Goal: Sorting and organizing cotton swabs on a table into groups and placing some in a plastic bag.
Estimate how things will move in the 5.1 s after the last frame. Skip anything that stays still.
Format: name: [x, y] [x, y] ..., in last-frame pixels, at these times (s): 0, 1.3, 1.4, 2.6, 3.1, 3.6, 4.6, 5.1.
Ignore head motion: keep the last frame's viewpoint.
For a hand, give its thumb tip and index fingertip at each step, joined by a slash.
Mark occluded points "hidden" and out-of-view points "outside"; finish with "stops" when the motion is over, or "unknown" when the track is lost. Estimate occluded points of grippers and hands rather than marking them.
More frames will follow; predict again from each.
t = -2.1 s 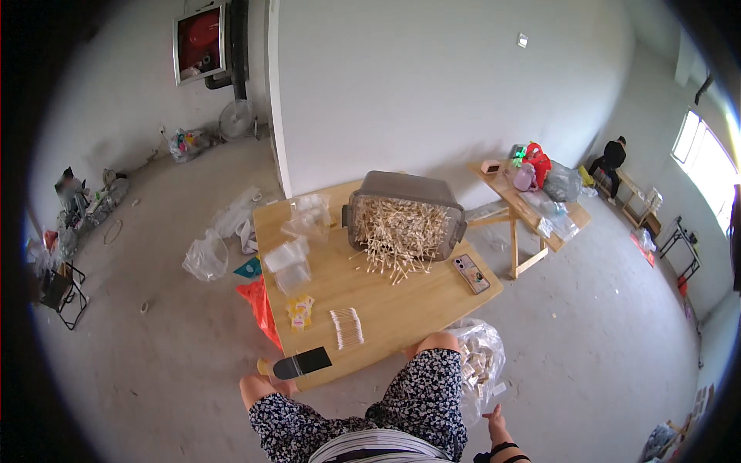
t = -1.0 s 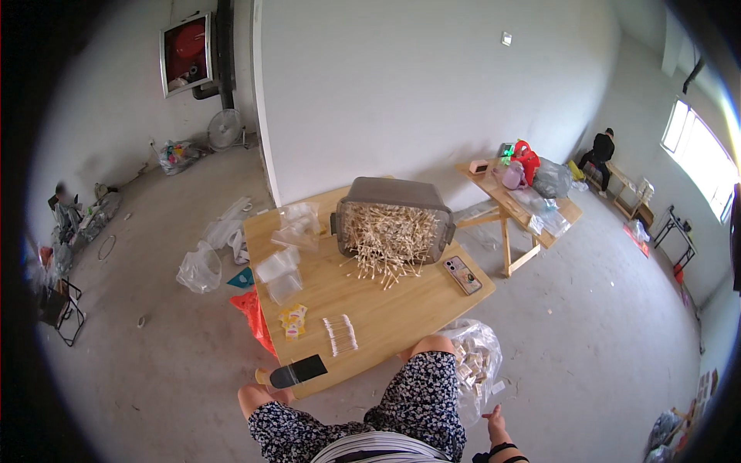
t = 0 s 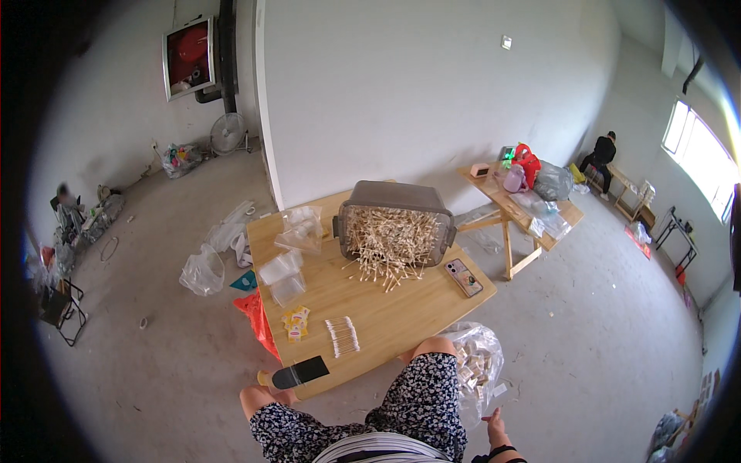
handful of loose cotton swabs: hidden hidden hidden hidden hidden hidden [391, 278] [372, 298]
left hand: [274, 393]/[266, 395] [272, 391]/[267, 395] [272, 391]/[267, 395] [278, 396]/[264, 397] [241, 431]/[238, 428] [338, 354]/[329, 340] [356, 357]/[337, 332] [355, 356]/[336, 331]
right hand: [498, 405]/[479, 419] [494, 407]/[475, 421] [494, 407]/[475, 421] [489, 406]/[471, 420] [481, 394]/[483, 399] [429, 316]/[432, 314] [378, 282]/[392, 276] [370, 306]/[373, 302]

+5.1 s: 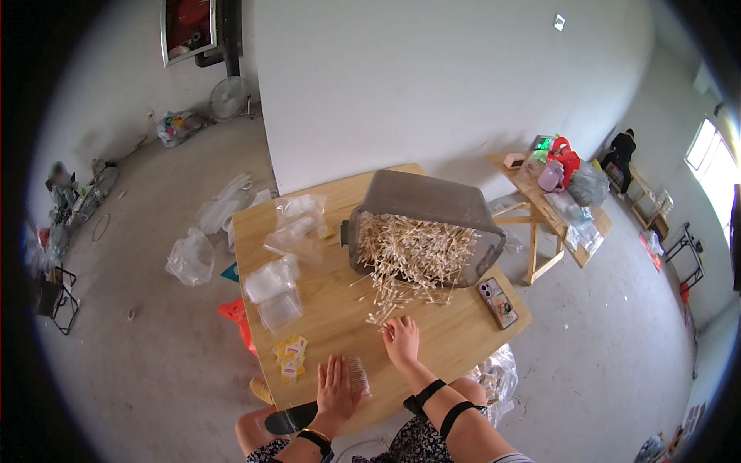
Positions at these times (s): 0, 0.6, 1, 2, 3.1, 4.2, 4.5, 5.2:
handful of loose cotton swabs: [388, 319] [364, 344] [367, 344] [366, 344] [348, 348] hidden hidden hidden
left hand: [364, 389]/[342, 360] [367, 388]/[345, 358] [366, 364]/[352, 336] [353, 347]/[355, 341] [351, 357]/[332, 329] [367, 366]/[346, 338] [366, 363]/[347, 333] [362, 359]/[346, 330]
right hand: [384, 329]/[388, 325] [369, 349]/[367, 334] [378, 346]/[377, 334] [377, 351]/[377, 339] [358, 343]/[359, 339] [366, 335]/[362, 329] [378, 339]/[374, 331] [375, 340]/[373, 327]

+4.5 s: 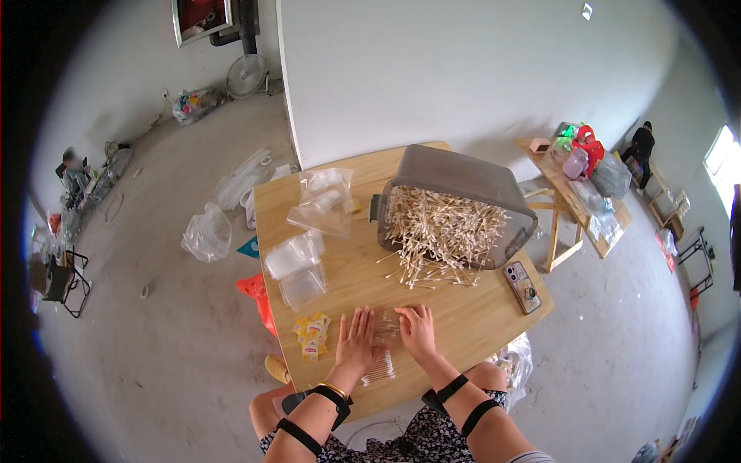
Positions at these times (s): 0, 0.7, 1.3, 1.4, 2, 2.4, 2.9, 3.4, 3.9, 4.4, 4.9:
row of cotton swabs: [380, 350] [376, 351] [375, 350] [375, 350] [374, 351] [376, 349] [370, 348] [373, 346] [370, 345] stops
left hand: [388, 343]/[370, 312] [384, 339]/[370, 309] [392, 341]/[369, 309] [392, 337]/[368, 305] [391, 341]/[370, 307] [392, 342]/[368, 309] [362, 328]/[346, 306] [370, 338]/[345, 312] [389, 339]/[364, 309] [393, 364]/[369, 329] [389, 381]/[370, 348]
right hand: [402, 319]/[398, 311] [399, 320]/[398, 307] [404, 333]/[413, 313] [405, 332]/[413, 313] [404, 332]/[412, 312] [405, 332]/[412, 313] [374, 326]/[373, 304] [393, 337]/[400, 316] [396, 341]/[408, 318] stops

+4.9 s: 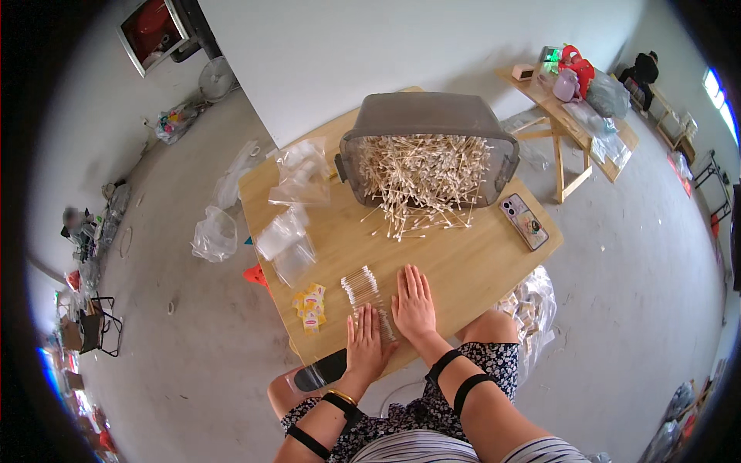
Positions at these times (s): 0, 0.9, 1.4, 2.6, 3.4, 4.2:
left hand: [397, 342]/[372, 310] [395, 353]/[375, 321] [397, 344]/[371, 309] [384, 298]/[360, 265] [385, 345]/[354, 307] [376, 314]/[349, 289]

